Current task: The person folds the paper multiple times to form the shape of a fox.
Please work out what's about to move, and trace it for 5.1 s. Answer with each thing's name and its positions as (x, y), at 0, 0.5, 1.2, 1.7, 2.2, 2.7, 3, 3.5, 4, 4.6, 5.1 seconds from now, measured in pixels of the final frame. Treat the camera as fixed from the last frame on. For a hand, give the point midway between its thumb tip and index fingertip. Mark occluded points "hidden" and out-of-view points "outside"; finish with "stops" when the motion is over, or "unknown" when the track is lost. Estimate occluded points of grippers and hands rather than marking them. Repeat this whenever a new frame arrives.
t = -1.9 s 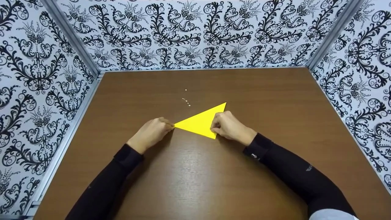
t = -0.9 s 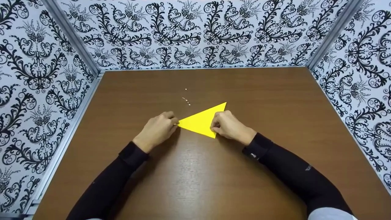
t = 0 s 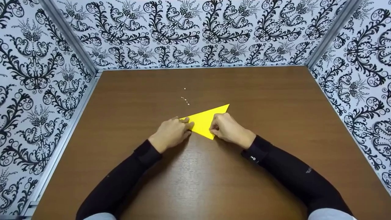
yellow origami paper: (204, 122) (206, 122) (208, 122) (208, 122) (208, 120) (208, 113) (208, 105) (207, 101) (207, 104) (209, 111) (209, 105)
left hand: (193, 131) (193, 130) (192, 129) (194, 127) (193, 126) (196, 108) (199, 98) (199, 98) (204, 102) (209, 106) (203, 102)
right hand: (212, 133) (214, 129) (227, 112) (228, 110) (227, 108) (229, 101) (229, 96) (229, 95) (221, 96) (213, 105) (226, 98)

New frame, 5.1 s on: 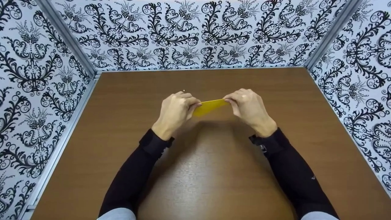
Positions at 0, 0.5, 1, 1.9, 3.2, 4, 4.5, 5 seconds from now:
yellow origami paper: (208, 107) (204, 104) (207, 107) (210, 113) (221, 103) (214, 119) (208, 126) (203, 122)
left hand: (202, 104) (197, 102) (203, 105) (207, 106) (183, 93) (194, 100) (196, 116) (191, 115)
right hand: (226, 101) (242, 93) (221, 99) (217, 108) (234, 99) (223, 108) (216, 117) (214, 124)

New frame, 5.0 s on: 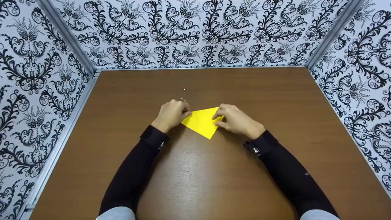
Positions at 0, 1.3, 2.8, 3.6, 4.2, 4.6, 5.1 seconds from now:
left hand: (192, 114) (200, 126) (201, 126) (200, 123) (199, 122) (198, 120) (198, 119)
right hand: (215, 124) (214, 135) (211, 133) (211, 123) (210, 115) stops

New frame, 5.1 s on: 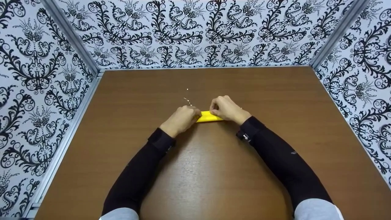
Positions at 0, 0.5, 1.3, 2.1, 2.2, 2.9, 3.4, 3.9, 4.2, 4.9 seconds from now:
left hand: (201, 119) (201, 119) (202, 120) (204, 118) (206, 118) (211, 121) (211, 123) (211, 124) (209, 125) (197, 127)

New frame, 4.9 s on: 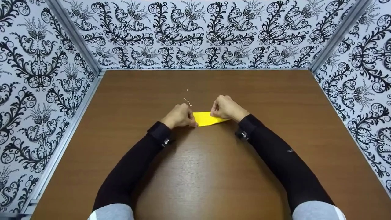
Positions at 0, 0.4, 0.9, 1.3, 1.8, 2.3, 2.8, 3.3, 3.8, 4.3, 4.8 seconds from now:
left hand: (196, 127) (196, 126) (205, 119) (203, 122) (205, 123) (207, 125) stops
right hand: (213, 116) (213, 115) (213, 116) (213, 116) (214, 115) (214, 124) (212, 126) (220, 125) (230, 124) (231, 124) (237, 109)

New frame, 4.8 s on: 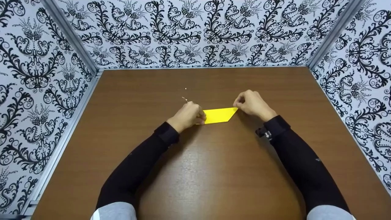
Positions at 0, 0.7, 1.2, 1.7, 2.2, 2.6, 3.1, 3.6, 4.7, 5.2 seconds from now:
yellow origami paper: (211, 116) (211, 116) (211, 116) (211, 116) (210, 113) (211, 110) (211, 110) (210, 101) (218, 99) (219, 102)
left hand: (207, 122) (206, 123) (206, 123) (206, 123) (205, 115) (209, 105) (210, 108) (207, 99) (213, 102) (214, 105)
right hand: (235, 107) (236, 110) (232, 110) (233, 109) (231, 106) (231, 104) (231, 101) (234, 88) (227, 95) (227, 94)

